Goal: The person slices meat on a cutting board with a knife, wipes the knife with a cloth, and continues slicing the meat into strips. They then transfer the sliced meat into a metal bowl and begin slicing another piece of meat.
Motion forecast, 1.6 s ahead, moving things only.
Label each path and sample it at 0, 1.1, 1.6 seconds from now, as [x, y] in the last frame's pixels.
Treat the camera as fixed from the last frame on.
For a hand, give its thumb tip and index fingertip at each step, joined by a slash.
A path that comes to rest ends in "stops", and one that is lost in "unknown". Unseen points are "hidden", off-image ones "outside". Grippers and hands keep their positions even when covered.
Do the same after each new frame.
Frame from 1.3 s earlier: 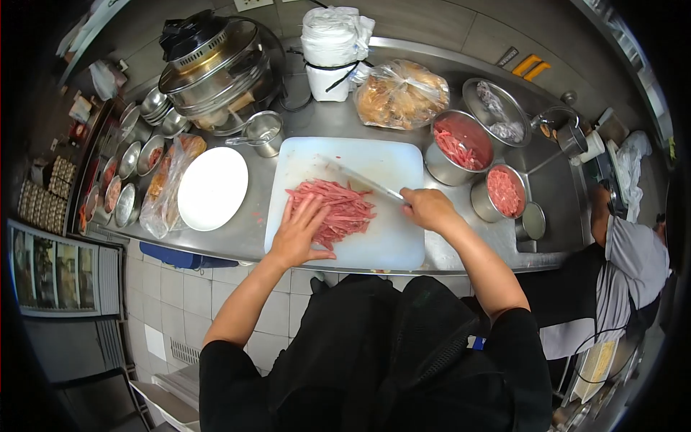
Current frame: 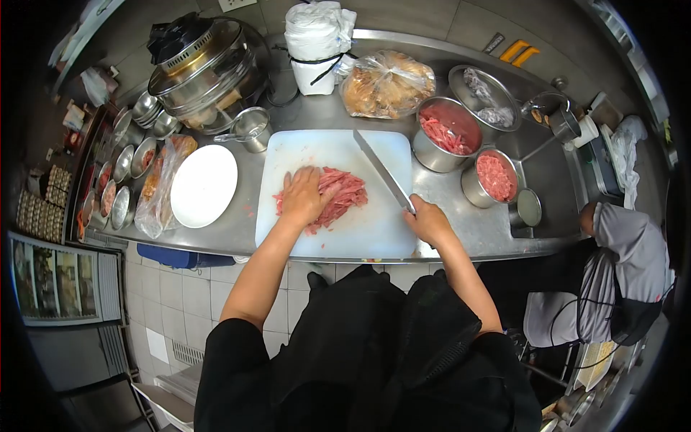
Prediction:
left hand: [336, 187]/[320, 172] [364, 192]/[354, 167] [329, 249]/[311, 202]

